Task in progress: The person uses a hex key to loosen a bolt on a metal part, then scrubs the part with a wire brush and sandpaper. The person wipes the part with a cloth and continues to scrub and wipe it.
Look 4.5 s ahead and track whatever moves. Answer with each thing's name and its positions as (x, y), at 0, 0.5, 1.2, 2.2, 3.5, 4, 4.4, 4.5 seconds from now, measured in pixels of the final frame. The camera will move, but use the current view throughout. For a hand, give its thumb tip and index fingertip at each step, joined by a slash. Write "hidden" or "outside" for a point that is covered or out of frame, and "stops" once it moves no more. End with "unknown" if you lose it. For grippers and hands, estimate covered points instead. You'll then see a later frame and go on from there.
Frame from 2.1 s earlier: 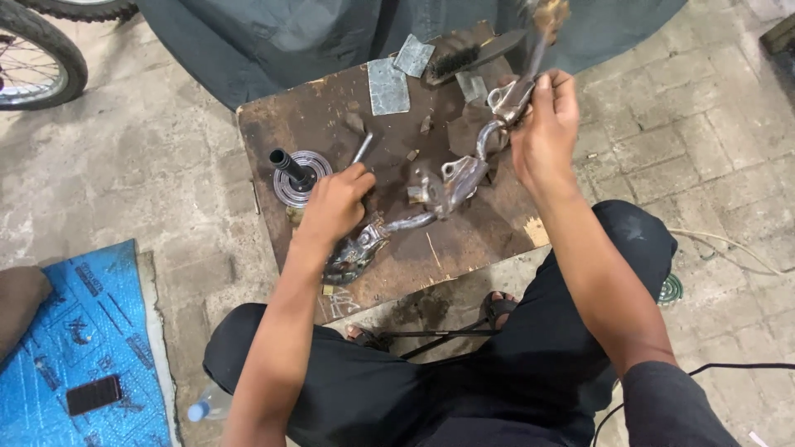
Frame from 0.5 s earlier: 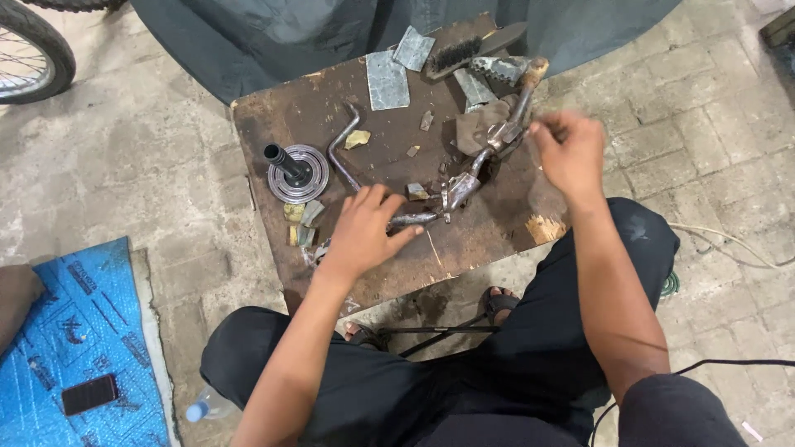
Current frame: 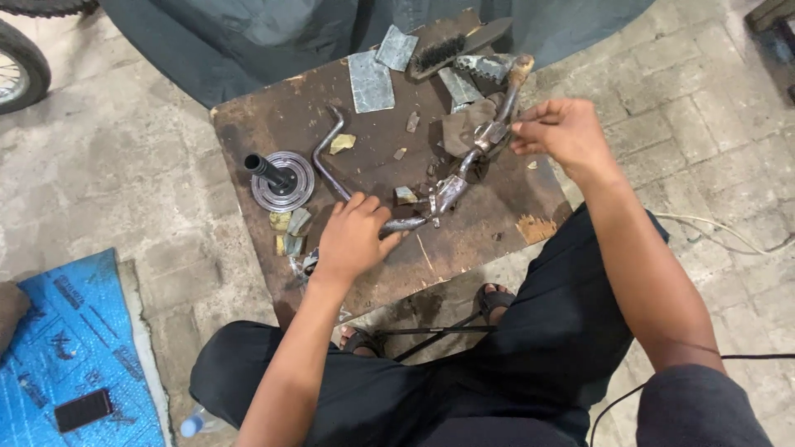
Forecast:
small dark sandpaper scrap: (515, 129) (499, 138) (505, 129) (507, 135) (467, 199) (458, 201) (445, 211) (449, 206)
left hand: (399, 237)/(383, 225) (399, 239)/(386, 224) (399, 240)/(388, 225) (403, 239)/(388, 228) (421, 240)/(410, 219) stops
right hand: (515, 127)/(522, 122) (503, 138)/(510, 147) (504, 130)/(512, 147) (512, 135)/(517, 128) (465, 205)/(462, 202) (456, 209)/(451, 207) stops

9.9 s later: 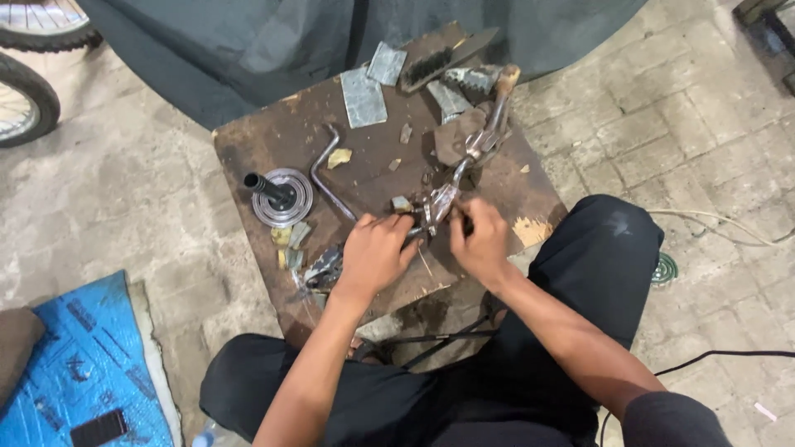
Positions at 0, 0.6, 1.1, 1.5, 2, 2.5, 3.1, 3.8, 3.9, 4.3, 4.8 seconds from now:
small dark sandpaper scrap: (457, 209) (455, 210) (443, 225) (452, 214) (447, 219) (460, 190) (462, 190) (464, 187) (459, 196) stops
right hand: (451, 219)/(452, 219) (447, 218)/(449, 220) (441, 226)/(442, 228) (447, 217)/(449, 217) (448, 217)/(446, 219) (460, 199)/(456, 201) (461, 199)/(457, 203) (464, 196)/(458, 192) (462, 203)/(456, 199) (459, 204)/(455, 201) (456, 201)/(452, 199)

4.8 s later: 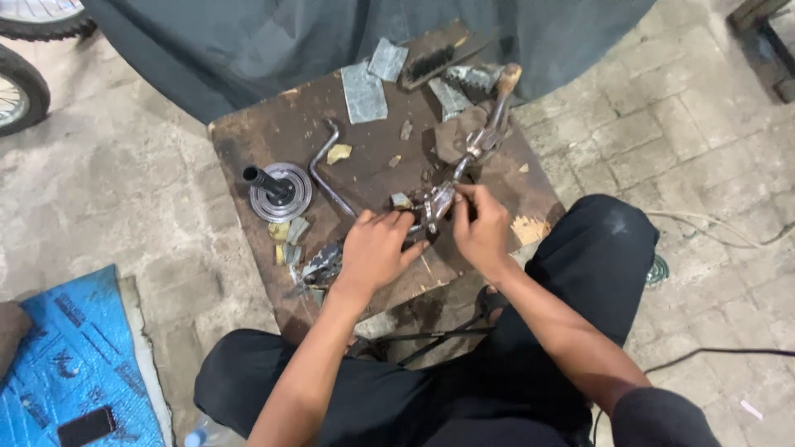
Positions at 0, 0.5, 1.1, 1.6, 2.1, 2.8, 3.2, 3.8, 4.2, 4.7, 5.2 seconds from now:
small dark sandpaper scrap: (458, 192) (446, 200) (440, 204) (441, 222) (447, 217) (483, 178) (475, 191) (472, 195) (461, 204) (460, 202) (466, 190)
left hand: (421, 249)/(406, 232) (419, 252)/(405, 235) (417, 251)/(405, 236) (417, 252)/(405, 234) (416, 251)/(404, 233) (410, 240)/(407, 226) (377, 217)/(374, 218) (412, 191)/(412, 186) (426, 154)/(422, 145) (431, 157)/(424, 149) (378, 167)/(375, 156)
right hand: (457, 202)/(453, 199) (453, 204)/(449, 203) (448, 208)/(447, 208) (444, 221)/(441, 220) (445, 218)/(444, 217) (479, 180)/(479, 178) (471, 191)/(473, 189) (468, 199)/(468, 192) (466, 209)/(465, 201) (467, 207)/(466, 199) (467, 187)/(469, 184)

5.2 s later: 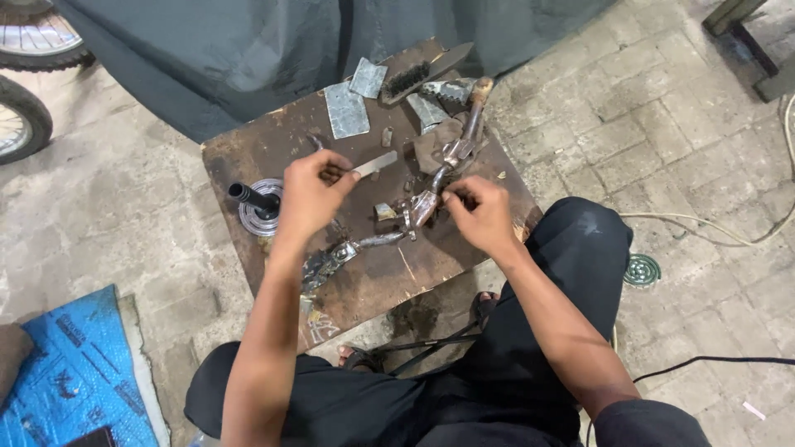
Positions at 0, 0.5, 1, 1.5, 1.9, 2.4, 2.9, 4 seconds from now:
flat metal scraper blade: (374, 165) (423, 226) (422, 242) (450, 214) (442, 224) (436, 212) (440, 202) (436, 212)
left hand: (356, 179)/(353, 168) (392, 230)/(400, 212) (402, 239)/(407, 197) (413, 242)/(391, 187) (413, 244)/(399, 197) (416, 248)/(394, 214) stops
right hand: (446, 194)/(448, 191) (457, 204)/(435, 219) (438, 257)/(431, 251) (459, 222)/(453, 228) (458, 214)/(457, 230) (443, 223)/(442, 215) (440, 213)/(445, 216) (436, 221)/(446, 227)

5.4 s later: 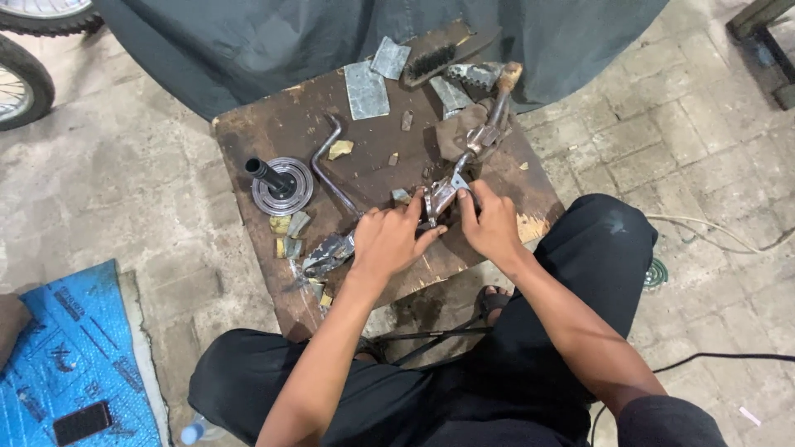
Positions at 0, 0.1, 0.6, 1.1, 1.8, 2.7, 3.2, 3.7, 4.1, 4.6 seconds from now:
chrome footpeg bar with kickstand: (442, 196) (443, 197) (440, 194) (440, 195) (429, 174) (430, 178) stops
flat metal scraper blade: (461, 185) (461, 185) (457, 188) (465, 181) (464, 186) (447, 176) (438, 186) stops
left hand: (437, 234)/(416, 192) (437, 234)/(416, 193) (445, 214)/(423, 203) (432, 207)/(418, 207) (419, 186)/(404, 187) (427, 214)/(406, 183) (424, 209)/(404, 191) (421, 208)/(403, 190) (422, 210)/(404, 190) (418, 217)/(403, 191)
right hand: (466, 190)/(464, 200) (465, 190)/(464, 200) (455, 193)/(464, 204) (461, 185)/(464, 200) (461, 189)/(466, 201) (455, 183)/(453, 187) (442, 193)/(451, 203) (443, 191)/(448, 200) stops

